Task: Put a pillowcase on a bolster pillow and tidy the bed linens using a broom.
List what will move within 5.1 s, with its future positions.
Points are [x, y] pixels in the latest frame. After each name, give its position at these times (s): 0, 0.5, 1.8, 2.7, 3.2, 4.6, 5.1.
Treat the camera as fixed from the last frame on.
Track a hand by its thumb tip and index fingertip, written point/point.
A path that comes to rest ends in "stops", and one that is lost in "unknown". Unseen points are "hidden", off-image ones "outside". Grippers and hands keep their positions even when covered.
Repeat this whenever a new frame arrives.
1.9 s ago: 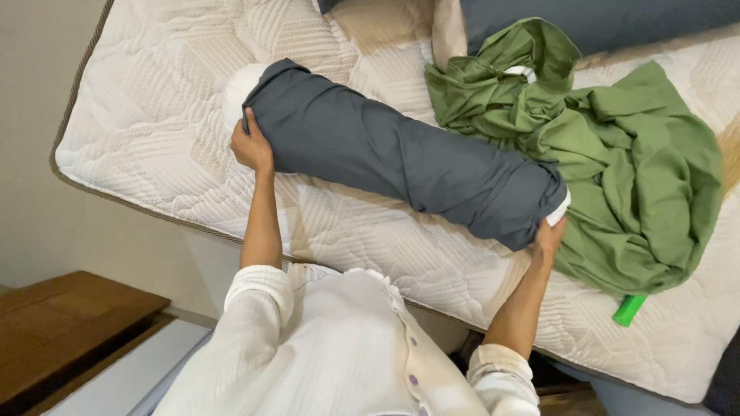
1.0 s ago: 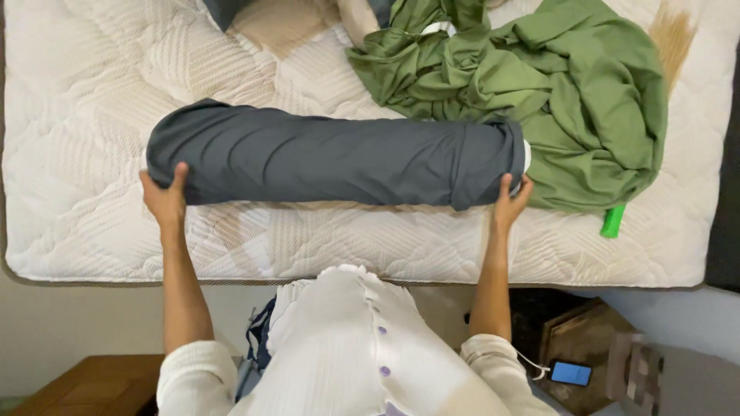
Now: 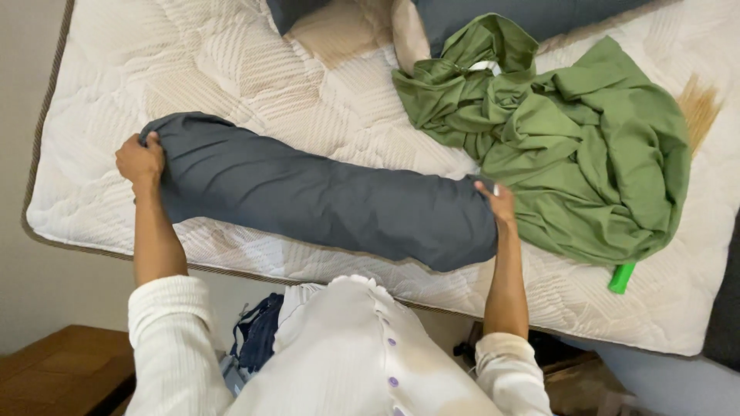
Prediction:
white bolster in a loose dark grey pillowcase: [324, 199] [406, 184] [380, 167] [416, 177] [402, 174] [354, 159] [359, 183]
left hand: [158, 130]/[143, 137] [244, 180]/[248, 171] [180, 79]/[180, 86] [339, 126]/[330, 110] [330, 121]/[314, 109] [170, 132]/[160, 131] [212, 106]/[171, 114]
right hand: [477, 183]/[484, 186] [554, 251]/[557, 244] [614, 217]/[602, 222] [605, 211]/[619, 221] [487, 161]/[496, 157] [532, 235]/[537, 227] [524, 236]/[523, 226]

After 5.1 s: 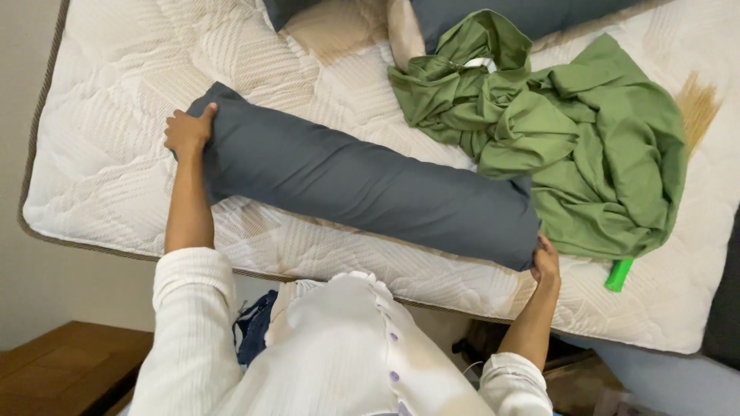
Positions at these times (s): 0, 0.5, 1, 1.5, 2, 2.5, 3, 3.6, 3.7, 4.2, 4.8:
white bolster in a loose dark grey pillowcase: [368, 185] [352, 181] [367, 166] [364, 168] [364, 170] [358, 174] [350, 174] [214, 65] [204, 28] [273, 94] [273, 94]
green bed sheet: [561, 139] [561, 139] [561, 139] [561, 139] [561, 139] [561, 139] [561, 139] [561, 139] [561, 139] [561, 139] [607, 133]
stick broom with a green handle: [657, 185] [657, 185] [657, 185] [657, 185] [657, 185] [657, 185] [657, 185] [657, 185] [657, 185] [657, 185] [699, 169]
left hand: [217, 108]/[176, 118] [162, 75]/[145, 81] [309, 99]/[293, 81] [316, 119]/[301, 102] [311, 112]/[292, 96] [302, 144]/[287, 119] [302, 162]/[288, 172] outside [279, 77]/[244, 47] [398, 115]/[391, 62] [514, 107]/[519, 74]
right hand: [538, 237]/[537, 226] [542, 216]/[538, 208] [520, 165]/[526, 168] [523, 194]/[546, 203] [548, 212]/[569, 215] [479, 186]/[490, 182] [507, 235]/[511, 231] [332, 206]/[338, 181] [320, 203]/[325, 181] [487, 226]/[512, 220] [623, 249]/[657, 252]

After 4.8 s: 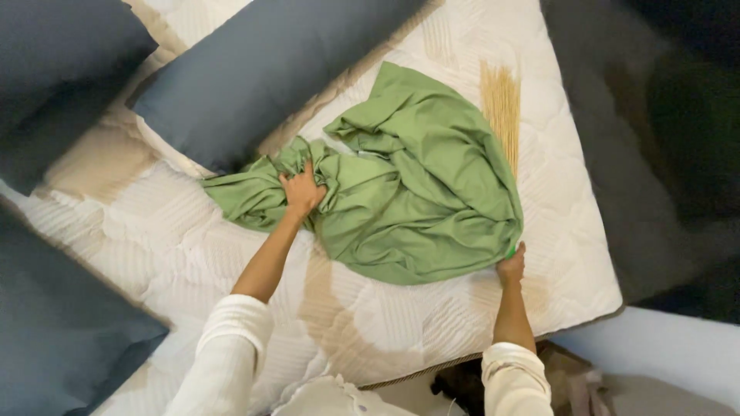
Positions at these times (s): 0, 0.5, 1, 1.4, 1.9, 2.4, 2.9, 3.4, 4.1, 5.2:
white bolster in a loose dark grey pillowcase: [52, 318] [52, 318] [13, 281] outside outside outside outside outside outside outside
green bed sheet: [393, 185] [373, 230] [238, 391] stops
stick broom with a green handle: [506, 162] [579, 207] [418, 201] [228, 278] outside outside [17, 274] outside outside outside
left hand: [320, 186]/[308, 156] [305, 306]/[289, 264] [92, 346]/[111, 346] outside outside outside outside outside outside outside
right hand: [497, 251]/[525, 240] [498, 250]/[518, 245] [345, 224]/[368, 205] [140, 353]/[158, 324] outside outside/[154, 408] [11, 414]/[30, 388] outside outside outside

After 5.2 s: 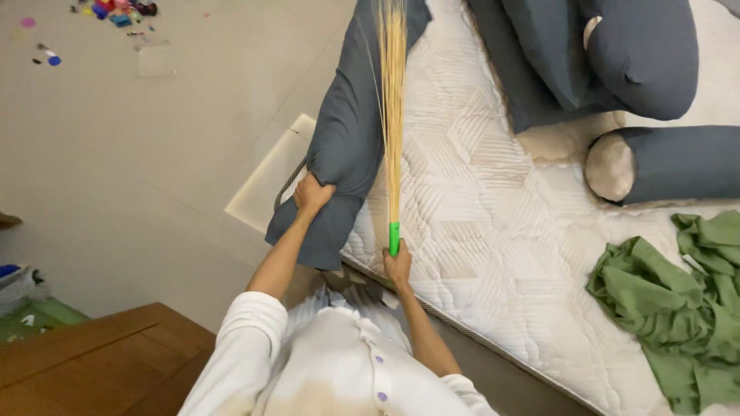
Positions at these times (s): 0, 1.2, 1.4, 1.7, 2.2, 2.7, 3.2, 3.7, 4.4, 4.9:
white bolster in a loose dark grey pillowcase: [356, 110] [414, 133] [419, 132] [427, 134] [405, 131] [396, 135] [404, 123] [435, 116] [444, 132] [434, 132]
stick broom with a green handle: [393, 121] [630, 303] [384, 199] [691, 239] [482, 123] [442, 134] [622, 202] [656, 267] [654, 332] [671, 242]
left hand: [336, 190]/[312, 178] [341, 221]/[322, 195] [339, 218]/[318, 190] [393, 212]/[383, 181] [386, 194]/[350, 160] [382, 193]/[345, 164] [376, 188]/[341, 157] [403, 223]/[390, 176] [383, 247]/[370, 200] [384, 228]/[361, 195]
right hand: [385, 248]/[393, 245] [480, 262]/[481, 270] [411, 318]/[424, 300] [524, 255]/[530, 262] [456, 244]/[464, 244] [425, 230]/[432, 227] [485, 191]/[488, 200] [517, 233]/[521, 241] [516, 260]/[517, 269] [521, 280]/[524, 287]

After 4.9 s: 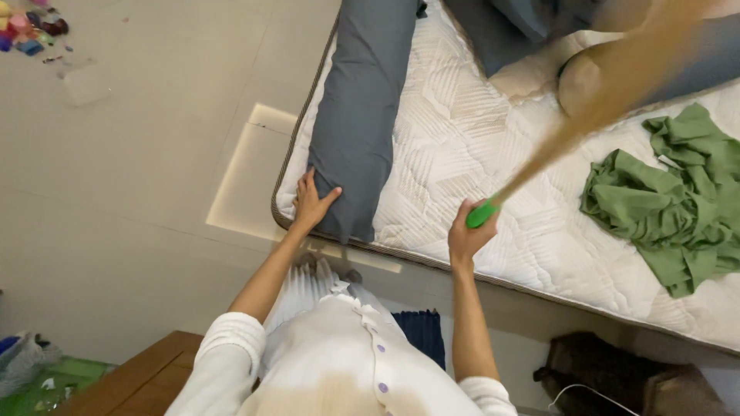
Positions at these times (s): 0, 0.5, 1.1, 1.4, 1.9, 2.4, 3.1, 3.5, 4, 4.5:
white bolster in a loose dark grey pillowcase: [364, 87] [356, 91] [343, 88] [353, 81] [354, 88] [353, 81] [338, 96] [322, 105] [295, 78] [295, 78]
stick broom with a green handle: [584, 121] [425, 76] [401, 80] [598, 118] [524, 80] [445, 84] [418, 57] [364, 92] [609, 107] [689, 136]
beige bolster in a snug dark grey pillowcase: [682, 55] [682, 55] [682, 55] [682, 55] [682, 55] [682, 55] [682, 55] [682, 55] [682, 55] [702, 41]
left hand: [341, 191]/[311, 167] [347, 169]/[315, 152] [317, 176]/[310, 151] [306, 176]/[277, 146] [306, 188]/[282, 162] [334, 138]/[312, 98] [347, 129]/[326, 92] [339, 130]/[317, 93] [479, 138]/[474, 106] [565, 82]/[533, 79]
right hand: [469, 199]/[473, 204] [426, 192]/[435, 190] [410, 197]/[417, 189] [479, 128]/[484, 136] [452, 177]/[463, 171] [414, 205]/[423, 201] [405, 168]/[414, 167] [381, 201]/[389, 189] [523, 180]/[530, 182] [573, 197]/[575, 200]

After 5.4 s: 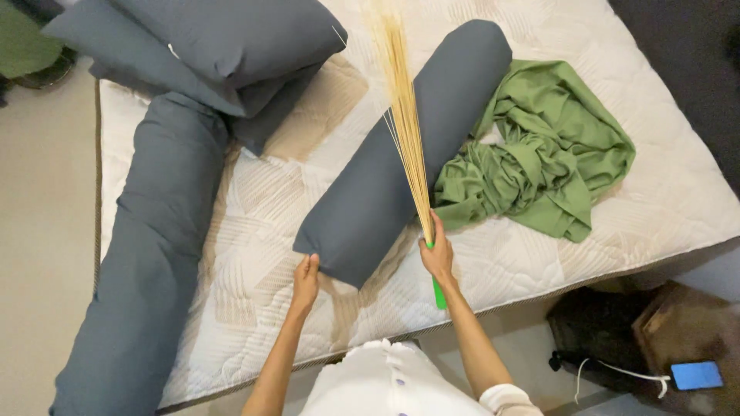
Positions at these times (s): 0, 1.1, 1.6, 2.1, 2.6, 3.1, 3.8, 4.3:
stick broom with a green handle: [412, 156] [522, 299] [430, 306] [255, 355] [235, 334] [316, 329] [418, 255] [376, 284]
beige bolster in a snug dark grey pillowcase: [402, 156] [299, 317] [299, 331] [281, 381] [270, 406] [299, 345] [300, 343] [291, 346]
left hand: [316, 255]/[319, 268] [216, 366]/[171, 373] [224, 371]/[176, 377] [202, 407]/[153, 408] [192, 404]/[169, 392] [282, 343]/[256, 322] [284, 345]/[256, 326] [281, 346]/[252, 327]
right hand: [424, 240]/[436, 211] [405, 342]/[418, 337] [365, 373]/[392, 353] outside/[312, 409] [342, 396]/[326, 377] [378, 396]/[368, 362] [408, 322]/[428, 289] [395, 368]/[400, 327]

